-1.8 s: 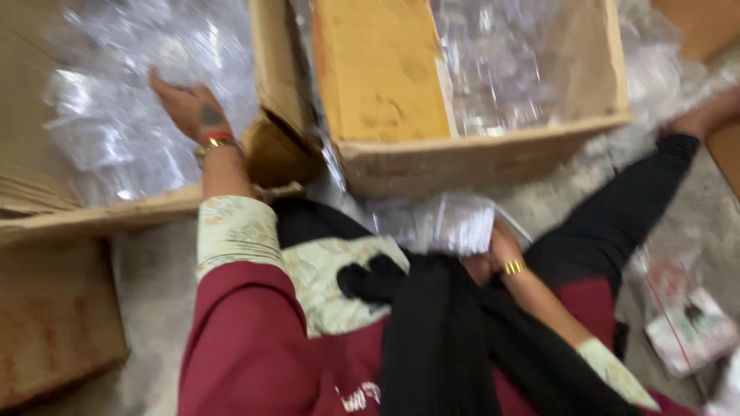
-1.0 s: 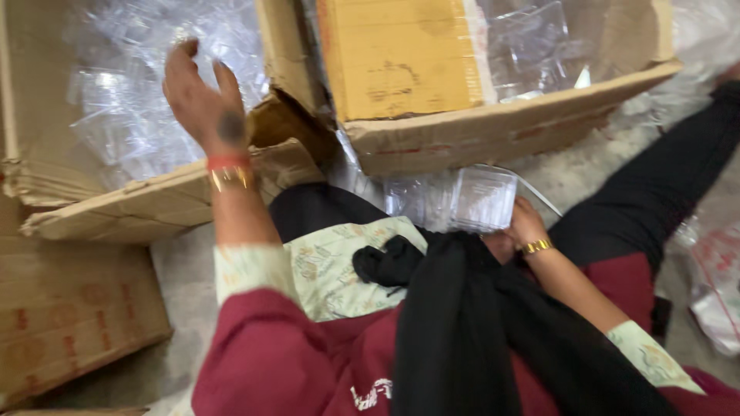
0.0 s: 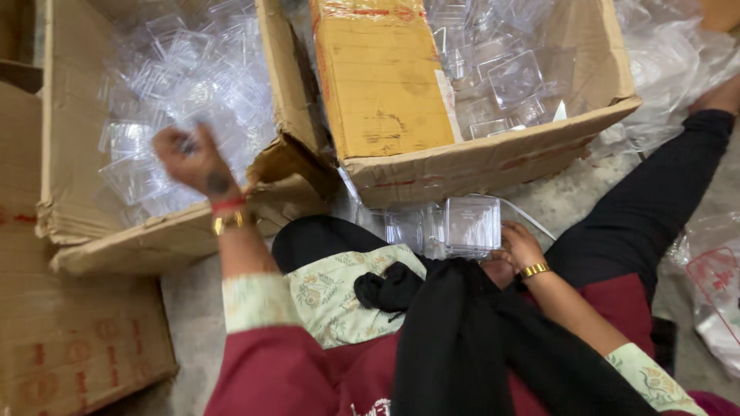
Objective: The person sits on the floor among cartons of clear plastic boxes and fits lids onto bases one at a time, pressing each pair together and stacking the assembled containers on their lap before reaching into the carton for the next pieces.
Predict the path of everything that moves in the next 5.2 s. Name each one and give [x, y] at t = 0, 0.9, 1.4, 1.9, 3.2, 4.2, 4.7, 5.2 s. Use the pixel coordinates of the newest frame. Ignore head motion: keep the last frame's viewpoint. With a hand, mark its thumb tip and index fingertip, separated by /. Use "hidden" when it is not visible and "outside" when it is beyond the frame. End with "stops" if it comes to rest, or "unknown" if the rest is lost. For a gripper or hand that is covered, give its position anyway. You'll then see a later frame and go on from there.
cardboard carton with yellow flap: [468, 87] [468, 87] [468, 87] [468, 87] [468, 87] [468, 87] [468, 87] [459, 41]
left hand: [207, 121]/[188, 130] [291, 113]/[269, 105] [266, 114]/[262, 112] [207, 141]/[206, 142] [277, 119]/[277, 126] [379, 235]/[385, 234] [442, 130]/[443, 116] [460, 145]/[459, 119]
right hand: [500, 225]/[497, 217] [503, 223]/[493, 219] [501, 226]/[497, 225] [494, 224]/[490, 219] [493, 218]/[486, 213] [484, 223]/[480, 214] [509, 208]/[491, 196] [513, 213]/[488, 192]

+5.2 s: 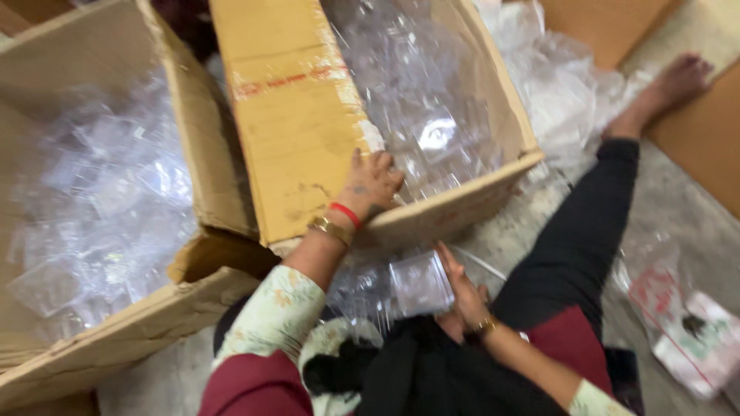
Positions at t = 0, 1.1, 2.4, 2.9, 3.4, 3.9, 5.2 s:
cardboard carton with yellow flap: [376, 116] [371, 124] [374, 171] stops
clear plastic box base: hidden hidden hidden [342, 138] [443, 324] [518, 280] [502, 262]
left hand: [400, 207]/[396, 181] [175, 226]/[160, 230] [338, 184]/[345, 182] [331, 131]/[337, 124] [409, 378]/[416, 369] [282, 200]/[282, 191] [353, 300]/[325, 263]
right hand: [463, 269]/[439, 246] [466, 250]/[460, 250] [476, 288]/[478, 268] [483, 280]/[514, 247] [448, 392]/[481, 282] [493, 280]/[551, 250] [483, 270]/[527, 245]

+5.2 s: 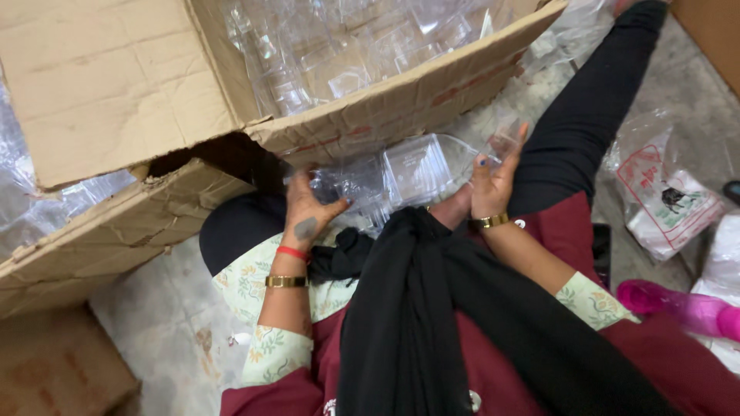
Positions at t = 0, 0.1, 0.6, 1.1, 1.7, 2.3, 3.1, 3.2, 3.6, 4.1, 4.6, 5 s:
clear plastic box base: [497, 150] [499, 152] [474, 199] [444, 206] [433, 209] [436, 206] [432, 219] [433, 217] [430, 194] [417, 169] [420, 178] [427, 179]
clear plastic box lid: [332, 187] [321, 187] [443, 212] [420, 216] [417, 214] [419, 213] [417, 220] [418, 219] [426, 187] [417, 164] [420, 174] [427, 176]
left hand: [345, 199]/[311, 163] [339, 196]/[296, 164] [448, 268]/[424, 223] [429, 263]/[398, 198] [426, 255]/[394, 189] [424, 254]/[397, 188] [428, 253]/[394, 183] [426, 248]/[390, 183] [415, 217]/[380, 164] [397, 177]/[372, 148] [380, 199]/[383, 191] [388, 201]/[390, 196]
right hand: [478, 159]/[525, 130] [482, 172]/[524, 134] [468, 254]/[502, 186] [456, 241]/[467, 174] [445, 244]/[448, 179] [451, 232]/[454, 174] [439, 230]/[435, 179] [436, 235]/[436, 180] [444, 216]/[464, 157] [459, 172]/[454, 147] [469, 165]/[429, 168] [464, 176]/[436, 176]

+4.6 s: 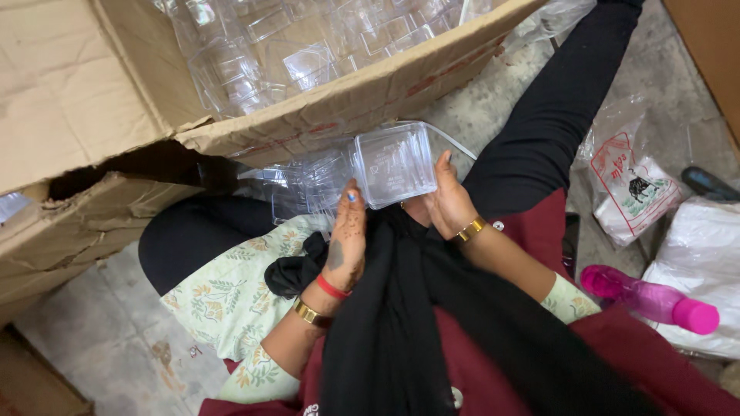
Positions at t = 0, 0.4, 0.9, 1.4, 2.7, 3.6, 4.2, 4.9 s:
stack of clear plastic containers: [393, 173] [396, 171] [401, 168] [401, 174] [406, 151] [401, 162] stops
clear plastic box base: [394, 166] [401, 166] [409, 161] [408, 169] [411, 139] [401, 157] stops
clear plastic box lid: [394, 163] [401, 162] [409, 157] [408, 167] [412, 135] [401, 156] stops
clear plastic box lid: hidden hidden hidden hidden [319, 168] [497, 72] [464, 67] [546, 41]
clear plastic box base: hidden hidden hidden hidden hidden hidden outside [520, 28]
left hand: [351, 194]/[354, 180] [360, 193]/[362, 183] [350, 186]/[361, 182] [355, 182]/[375, 185] [317, 170]/[306, 153] [311, 41]/outside [283, 3]/outside [499, 48]/outside
right hand: [447, 154]/[404, 156] [441, 163]/[411, 163] [435, 160]/[427, 159] [441, 154]/[404, 152] [453, 121]/[425, 121] [449, 101]/[560, 43] [423, 89]/[503, 35] [506, 83]/[580, 16]

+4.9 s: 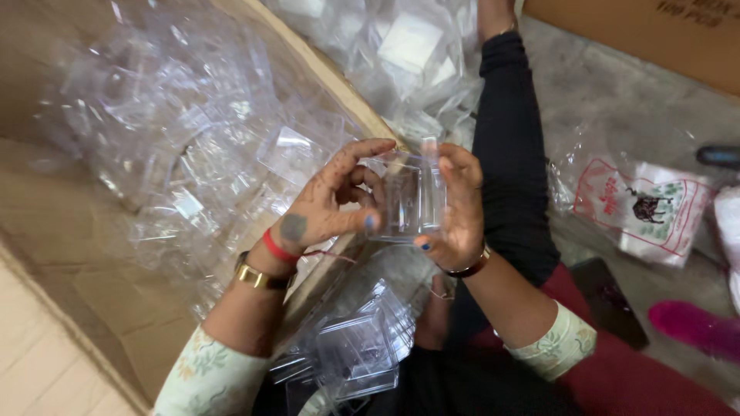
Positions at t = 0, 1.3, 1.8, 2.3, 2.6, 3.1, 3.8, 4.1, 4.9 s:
clear plastic box lid: [428, 194] [401, 186] [402, 190] [389, 185] [335, 194] [323, 386] [357, 370] stops
clear plastic box base: [399, 196] [381, 189] [380, 192] [384, 194] [334, 200] [325, 386] [362, 369] stops
left hand: [385, 233]/[393, 140] [411, 249]/[402, 132] [415, 251]/[407, 142] [376, 210]/[377, 134] [354, 169]/[364, 128] [312, 371]/[279, 310] [364, 347]/[331, 305] [317, 348]/[293, 318] outside
right hand: [415, 242]/[445, 162] [432, 239]/[429, 165] [424, 240]/[424, 175] [395, 229]/[437, 175] [395, 212]/[430, 176] [398, 172]/[432, 118] [429, 325]/[394, 274] [491, 271]/[464, 222] outside/[466, 359]

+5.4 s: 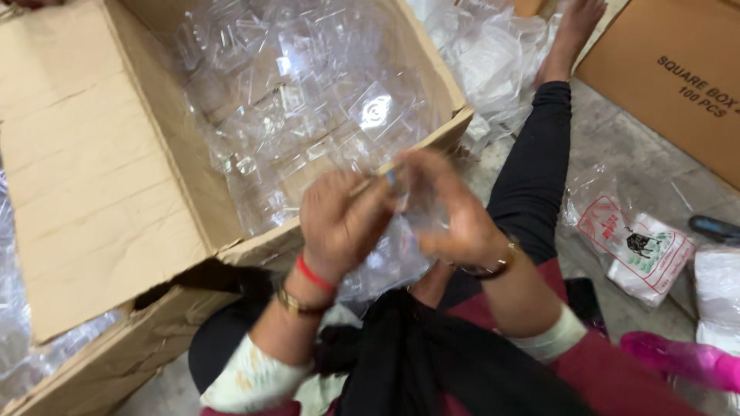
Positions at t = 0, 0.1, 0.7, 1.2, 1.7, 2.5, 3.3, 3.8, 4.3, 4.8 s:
clear plastic box lid: [407, 196] [458, 152] [427, 178] [424, 180] [435, 173] [445, 203] [412, 177] [343, 273] [387, 261] [387, 261]
clear plastic box base: hidden hidden hidden [347, 133] [403, 160] [420, 194] [406, 180] [346, 276] [387, 264] [387, 264]
left hand: [392, 197]/[380, 172] [394, 143]/[369, 92] [368, 139]/[358, 110] [374, 133]/[353, 107] [405, 139]/[422, 105] [437, 198]/[454, 140] [409, 165]/[415, 120] [357, 300]/[323, 236] [304, 279]/[286, 250] [326, 296]/[317, 290]
right hand: [414, 235]/[420, 151] [439, 175]/[479, 119] [413, 178]/[459, 145] [410, 186]/[439, 150] [468, 179]/[470, 135] [451, 197]/[456, 146] [425, 183]/[457, 160] [426, 169]/[474, 136] [438, 160]/[476, 129] [433, 160]/[467, 127]

